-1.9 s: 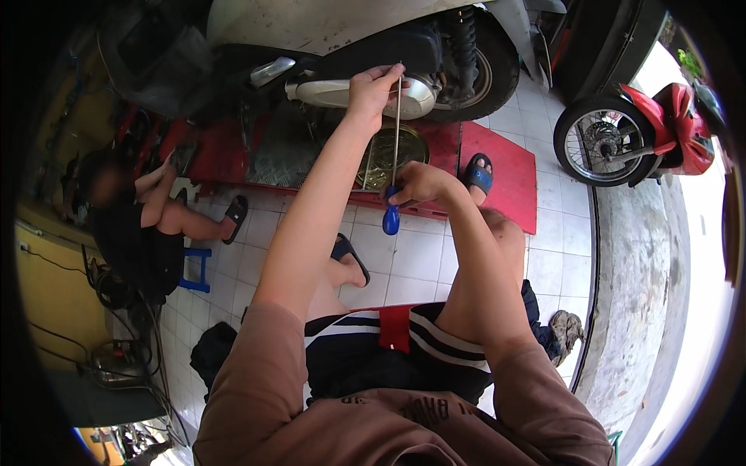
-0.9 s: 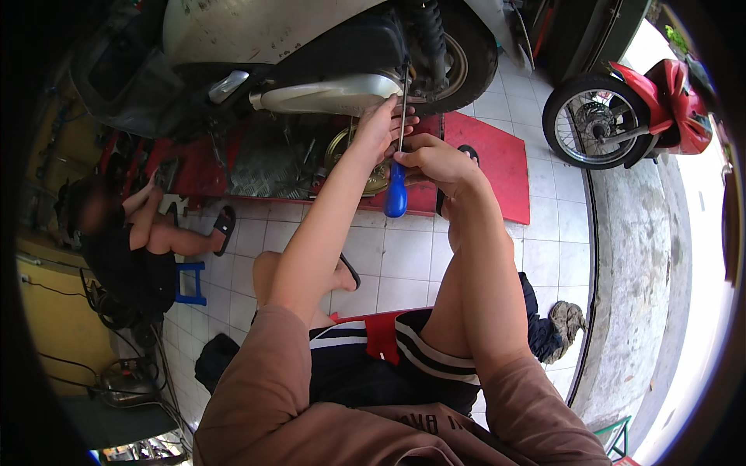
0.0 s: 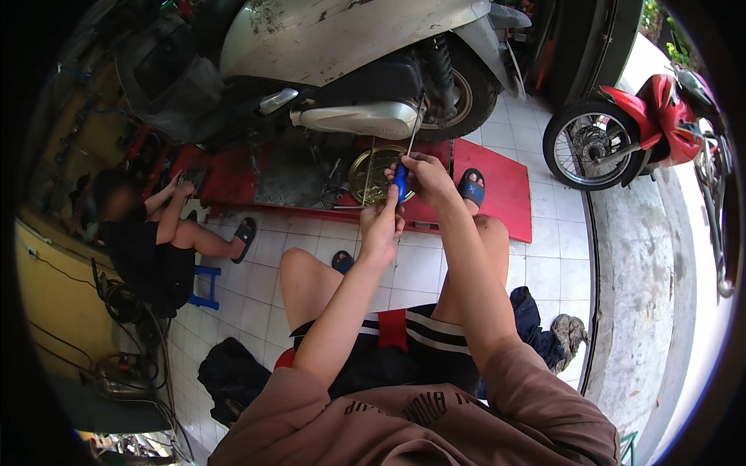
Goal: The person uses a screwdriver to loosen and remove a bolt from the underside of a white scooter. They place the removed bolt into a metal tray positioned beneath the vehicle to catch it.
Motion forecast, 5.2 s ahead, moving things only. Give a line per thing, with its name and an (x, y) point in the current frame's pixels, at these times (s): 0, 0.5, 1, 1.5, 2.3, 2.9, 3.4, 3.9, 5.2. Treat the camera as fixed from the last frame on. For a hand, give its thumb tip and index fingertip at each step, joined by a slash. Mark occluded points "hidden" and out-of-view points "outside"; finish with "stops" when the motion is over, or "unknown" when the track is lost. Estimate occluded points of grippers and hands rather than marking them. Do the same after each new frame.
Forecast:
left hand: (392, 185)/(399, 203) (406, 195)/(396, 195) (408, 193)/(399, 200) (404, 190)/(417, 210) (391, 186)/(411, 201) (413, 191)/(410, 204) (422, 196)/(400, 195) (417, 192)/(409, 205) (405, 184)/(427, 206)
right hand: (404, 155)/(397, 157) (407, 161)/(400, 162) (412, 155)/(404, 162) (414, 156)/(401, 160) (408, 157)/(399, 168) (411, 156)/(402, 166) (411, 153)/(413, 166) (415, 150)/(411, 166) (415, 151)/(406, 162)

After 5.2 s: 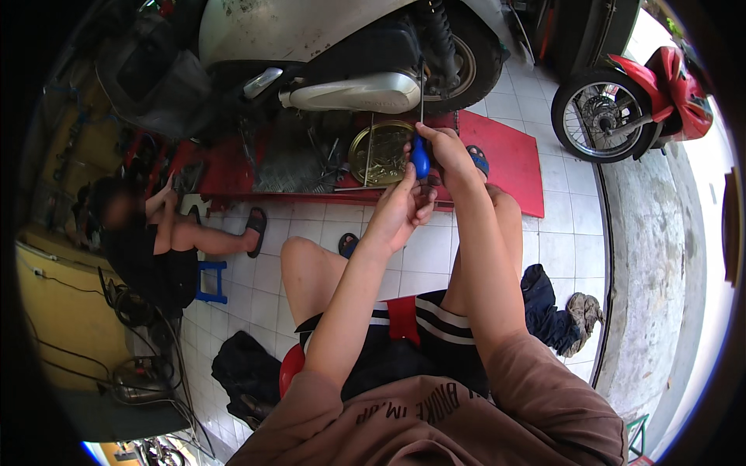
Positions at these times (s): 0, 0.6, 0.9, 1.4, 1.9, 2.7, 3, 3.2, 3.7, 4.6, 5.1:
left hand: (408, 160)/(435, 184) (412, 164)/(432, 184) (426, 174)/(412, 185) (427, 170)/(427, 190) (414, 163)/(436, 183) (400, 155)/(426, 170) (423, 164)/(413, 178) (429, 172)/(415, 179) (423, 170)/(413, 180) (429, 176)/(413, 185) (400, 158)/(424, 173)
right hand: (417, 124)/(408, 137) (424, 125)/(414, 138) (417, 128)/(424, 145) (418, 129)/(412, 142) (421, 126)/(413, 139) (420, 119)/(408, 132) (418, 120)/(421, 139) (414, 131)/(427, 147) (415, 121)/(415, 141) (415, 133)/(428, 148) (417, 125)/(410, 141)

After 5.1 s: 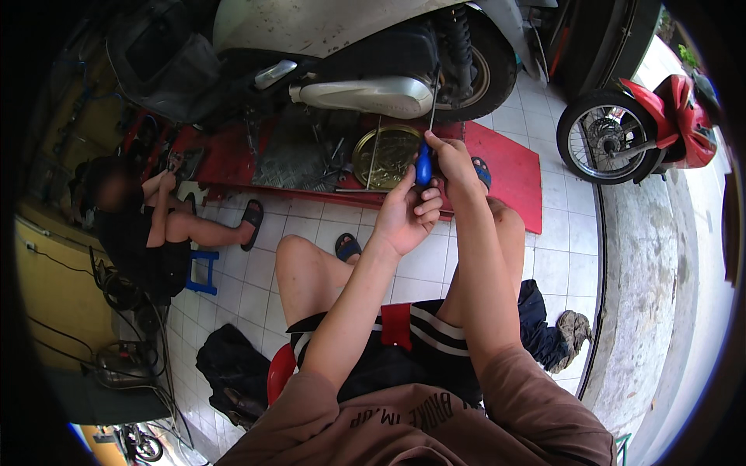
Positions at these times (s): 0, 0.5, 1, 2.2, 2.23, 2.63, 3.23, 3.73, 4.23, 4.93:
long screwdriver with blue handle: (429, 135) (427, 137) (445, 143) (452, 150) (450, 149) (447, 254) (410, 280) (386, 300) (389, 289) (417, 147)
small dark screw: hidden hidden hidden hidden hidden (337, 210) (284, 231) (277, 250) (290, 238) (417, 52)
left hand: (409, 165)/(432, 182) (411, 165)/(426, 182) (443, 188)/(449, 206) (393, 193)/(394, 190) (389, 197)/(390, 193) (337, 215)/(340, 207) (278, 238)/(283, 222) (273, 258)/(282, 251) (291, 239)/(298, 230) (424, 58)/(415, 52)
right hand: (428, 132)/(419, 148) (423, 134)/(421, 151) (445, 151)/(449, 160) (461, 165)/(467, 172) (459, 164)/(464, 173) (446, 277)/(440, 279) (438, 313)/(445, 299) (427, 322)/(431, 304) (427, 310)/(432, 294) (409, 154)/(404, 166)

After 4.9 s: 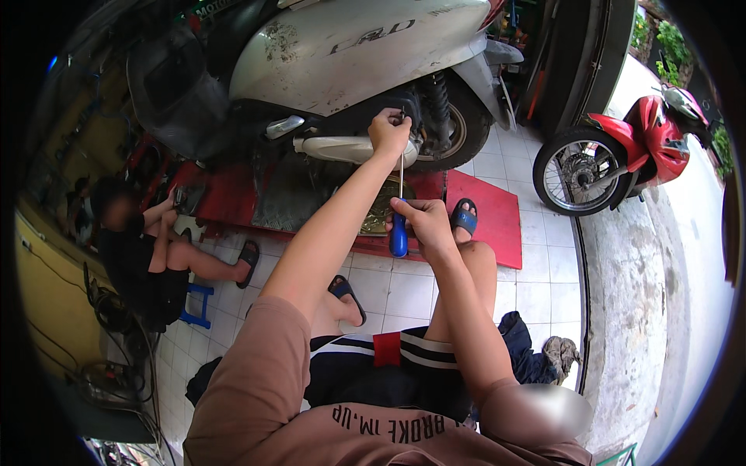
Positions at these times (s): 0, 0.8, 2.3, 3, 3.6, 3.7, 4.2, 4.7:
long screwdriver with blue handle: (401, 196) (407, 165) (381, 145) (388, 145) (386, 146) (383, 145) (388, 147) (389, 150)
small dark screw: (402, 113) (409, 97) hidden hidden hidden hidden hidden hidden
left hand: (408, 118)/(400, 113) (412, 104)/(407, 99) (361, 191)/(358, 183) (371, 176)/(371, 188) (355, 174)/(384, 202) (356, 171)/(379, 194) (377, 188)/(370, 194) (386, 198)/(368, 188)
right hand: (394, 201)/(390, 211) (403, 164)/(397, 176) (387, 158)/(372, 169) (390, 160)/(377, 161) (389, 151)/(370, 152) (387, 151)/(368, 154) (381, 156)/(377, 169) (387, 153)/(381, 168)

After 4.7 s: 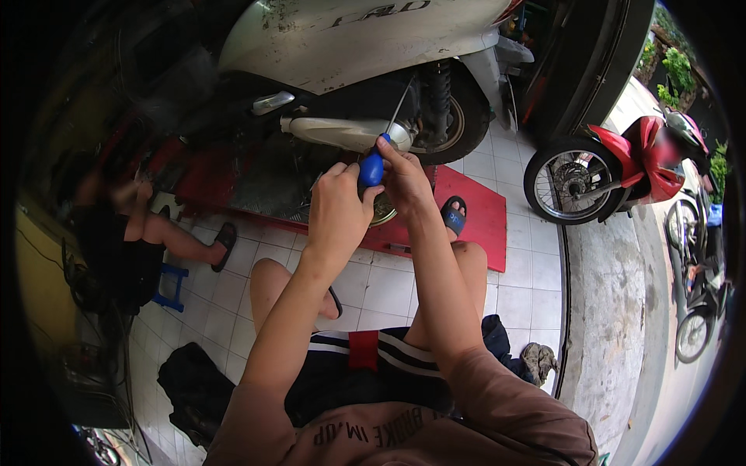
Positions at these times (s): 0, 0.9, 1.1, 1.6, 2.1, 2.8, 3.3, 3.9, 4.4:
left hand: (378, 187)/(358, 174) (378, 170)/(375, 200) (367, 155)/(383, 181) (391, 172)/(374, 173) (370, 178)/(351, 157) (388, 163)/(379, 167) (380, 163)/(382, 177) (383, 150)/(381, 169) (388, 170)/(375, 165)
right hand: (383, 138)/(374, 154) (385, 135)/(369, 145) (395, 133)/(368, 137) (403, 126)/(384, 137) (383, 133)/(370, 141) (398, 125)/(388, 138) (396, 123)/(378, 128) (397, 121)/(391, 136) (395, 122)/(377, 125)

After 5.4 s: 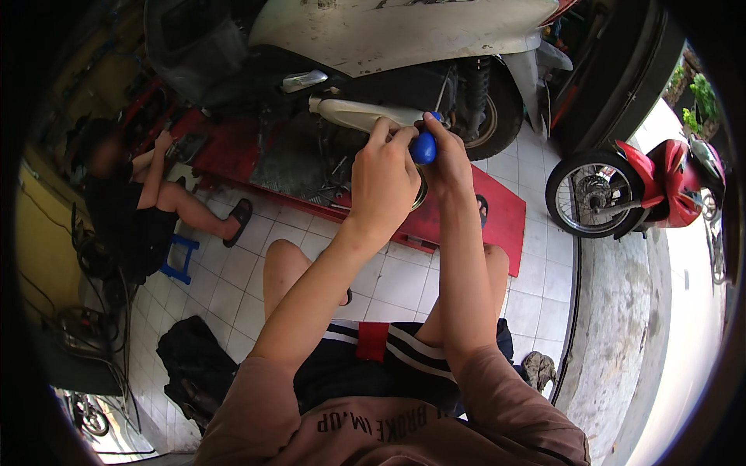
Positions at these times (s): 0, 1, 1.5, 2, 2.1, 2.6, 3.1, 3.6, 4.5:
long screwdriver with blue handle: (435, 115) (435, 134) (437, 135) (439, 134) (439, 135) (440, 134) (436, 126) (434, 126) (438, 109)
left hand: (405, 146)/(411, 143) (423, 176)/(423, 206) (424, 176)/(424, 206) (427, 177)/(424, 208) (428, 176)/(425, 208) (429, 174)/(427, 205) (429, 166)/(421, 179) (428, 178)/(417, 169) (438, 139)/(433, 154)
right hand: (429, 114)/(419, 124) (426, 140)/(418, 148) (428, 141)/(420, 151) (431, 141)/(422, 150) (432, 141)/(423, 149) (432, 138)/(423, 148) (435, 125)/(415, 136) (440, 124)/(414, 133) (452, 107)/(431, 106)

